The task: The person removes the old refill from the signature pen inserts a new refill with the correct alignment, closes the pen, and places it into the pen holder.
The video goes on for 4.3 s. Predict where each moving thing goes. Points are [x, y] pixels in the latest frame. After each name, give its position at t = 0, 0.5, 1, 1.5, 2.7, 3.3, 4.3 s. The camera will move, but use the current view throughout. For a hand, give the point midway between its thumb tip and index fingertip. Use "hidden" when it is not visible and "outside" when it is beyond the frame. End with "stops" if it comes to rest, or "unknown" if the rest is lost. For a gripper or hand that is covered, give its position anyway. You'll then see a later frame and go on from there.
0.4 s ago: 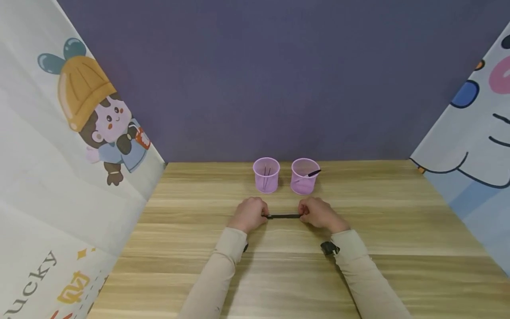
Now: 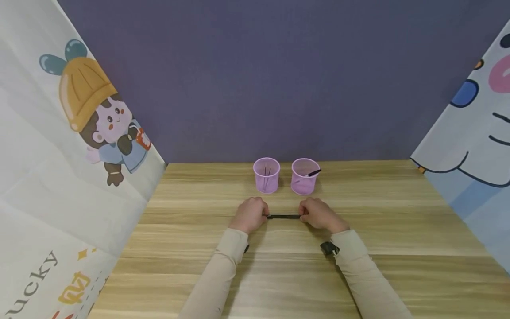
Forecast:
black pen barrel: [274, 216] [274, 211] [274, 206] [273, 203] [274, 200] [274, 200] [272, 203]
black pen grip section with refill: [296, 217] [296, 211] [297, 206] [297, 203] [299, 198] [299, 198] [297, 202]
left hand: [269, 219] [269, 213] [272, 209] [271, 205] [271, 203] [270, 202] [267, 207]
right hand: [304, 219] [305, 214] [307, 208] [307, 206] [310, 203] [309, 203] [306, 208]

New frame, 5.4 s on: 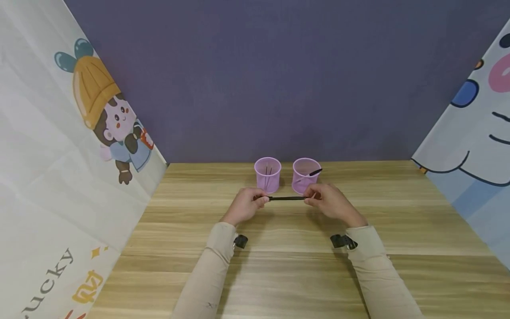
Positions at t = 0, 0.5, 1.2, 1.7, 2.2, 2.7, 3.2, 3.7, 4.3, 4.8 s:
right hand: [308, 202] [309, 202] [306, 202] [310, 194] [311, 194] [315, 194] [315, 194] [315, 195] [307, 209] [307, 209]

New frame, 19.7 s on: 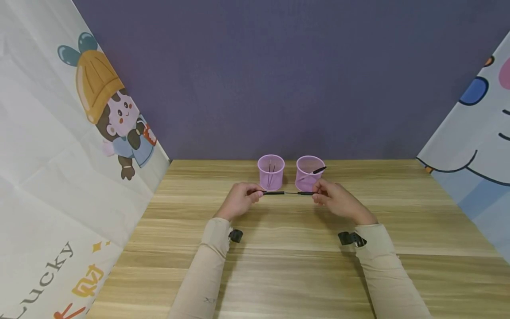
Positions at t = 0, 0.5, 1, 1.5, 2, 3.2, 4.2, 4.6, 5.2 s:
black pen barrel: [270, 193] [269, 193] [268, 193] [266, 192] [266, 192] [271, 207] [272, 214] stops
left hand: [265, 195] [264, 194] [263, 194] [261, 194] [261, 194] [266, 209] [267, 216] stops

